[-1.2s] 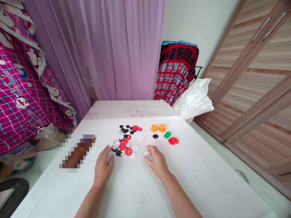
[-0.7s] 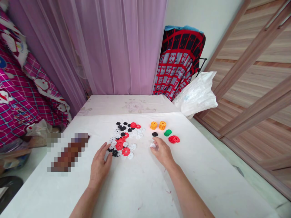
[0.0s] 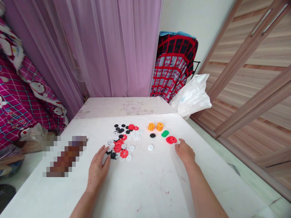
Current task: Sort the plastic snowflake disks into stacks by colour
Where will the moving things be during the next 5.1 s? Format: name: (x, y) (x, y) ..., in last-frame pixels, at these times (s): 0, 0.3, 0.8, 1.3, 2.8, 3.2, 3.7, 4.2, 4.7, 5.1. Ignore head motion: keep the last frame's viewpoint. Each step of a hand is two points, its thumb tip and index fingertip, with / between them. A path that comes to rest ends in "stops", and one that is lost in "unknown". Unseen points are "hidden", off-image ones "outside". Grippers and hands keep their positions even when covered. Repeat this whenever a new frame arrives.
white snowflake disk: hidden hidden hidden hidden hidden (131, 150) (156, 141) (151, 147) (151, 148) (148, 144)
right hand: (179, 144)/(180, 140) (178, 143)/(175, 142) (178, 144)/(178, 140) (176, 146)/(174, 145) (146, 141)/(143, 140) (134, 151)/(132, 149) (155, 143)/(155, 141) (153, 149)/(151, 147) (152, 151)/(150, 146) (150, 147)/(148, 144)

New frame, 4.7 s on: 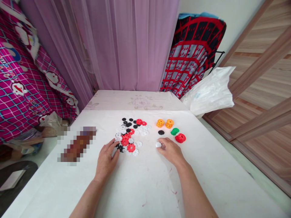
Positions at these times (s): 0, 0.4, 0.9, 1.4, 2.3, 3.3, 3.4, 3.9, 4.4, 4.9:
white snowflake disk: (140, 144) (140, 144) (140, 144) (140, 144) (157, 138) (156, 141) (156, 141) hidden hidden hidden
white snowflake disk: hidden hidden hidden hidden hidden hidden (132, 141) (145, 134) (155, 140) (156, 140)
right hand: (160, 148)/(158, 143) (158, 144)/(155, 140) (157, 143)/(155, 138) (147, 143)/(146, 139) (158, 141)/(158, 134) (140, 142)/(137, 140) (134, 142)/(134, 139) (146, 138)/(144, 134) (157, 141)/(155, 139) (146, 143)/(143, 142)

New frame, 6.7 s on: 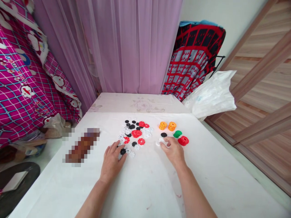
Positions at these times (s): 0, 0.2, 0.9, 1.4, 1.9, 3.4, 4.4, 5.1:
white snowflake disk: (137, 147) (137, 147) (137, 147) (137, 149) (158, 140) (159, 143) hidden (159, 143)
right hand: (160, 144)/(161, 142) (163, 143)/(164, 142) (158, 143)/(157, 141) (137, 150)/(137, 147) (155, 143)/(156, 140) (162, 146)/(156, 143) (141, 147)/(141, 144) (145, 149)/(144, 146)

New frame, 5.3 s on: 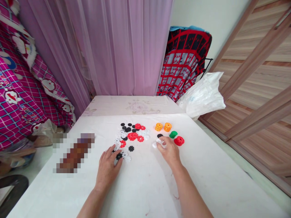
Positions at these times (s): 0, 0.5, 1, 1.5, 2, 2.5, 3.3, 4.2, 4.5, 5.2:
white snowflake disk: (128, 159) (128, 159) (128, 159) (128, 159) (128, 159) (128, 159) (131, 159) (156, 144) stops
right hand: (157, 144)/(157, 141) (156, 146)/(156, 143) (164, 150)/(161, 150) (162, 149)/(160, 146) (155, 145)/(155, 142) (137, 152)/(134, 147) (131, 160)/(131, 157) (158, 146)/(158, 142) (158, 145)/(157, 142) (126, 158)/(127, 154)

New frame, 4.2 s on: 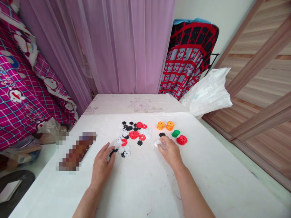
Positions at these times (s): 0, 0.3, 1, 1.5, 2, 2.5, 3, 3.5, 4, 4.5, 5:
white snowflake disk: (127, 153) (127, 153) (129, 154) (138, 154) (166, 140) (158, 142) (158, 143) (158, 143) (158, 143) hidden hidden
white snowflake disk: hidden hidden hidden hidden (128, 147) (128, 147) (128, 147) (128, 149) (135, 150) (160, 141) (159, 143)
left hand: (113, 152)/(114, 147) (113, 153)/(114, 148) (114, 154)/(114, 147) (113, 155)/(119, 149) (113, 154)/(118, 149) (114, 154)/(117, 149) (114, 154)/(117, 149) (115, 156)/(122, 148) (112, 158)/(122, 152) (112, 152)/(116, 149) (113, 153)/(116, 149)
right hand: (160, 145)/(160, 140) (160, 144)/(159, 141) (128, 156)/(129, 153) (139, 157)/(137, 148) (165, 141)/(168, 136) (159, 144)/(160, 139) (162, 143)/(162, 140) (128, 153)/(126, 148) (135, 152)/(135, 148) (159, 142)/(162, 141) (163, 146)/(163, 145)

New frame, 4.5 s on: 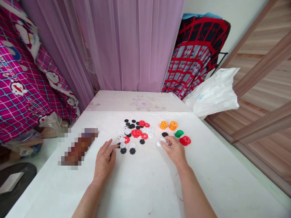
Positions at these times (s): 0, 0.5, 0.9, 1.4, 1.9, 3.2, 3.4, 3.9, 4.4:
white snowflake disk: (133, 145) (133, 145) (133, 145) (133, 145) (131, 145) (160, 142) stops
left hand: (114, 150)/(118, 146) (114, 150)/(118, 146) (114, 150)/(117, 146) (116, 151)/(121, 146) (121, 154)/(124, 151) (114, 149)/(117, 145) (110, 149)/(114, 144) (112, 150)/(115, 143) (114, 150)/(118, 144)
right hand: (162, 141)/(164, 141) (165, 146)/(165, 145) (167, 148)/(163, 148) (153, 145)/(148, 143) (132, 147)/(134, 143) (162, 144)/(162, 132) (154, 144)/(149, 139) (122, 148)/(124, 144) (123, 148)/(124, 143)

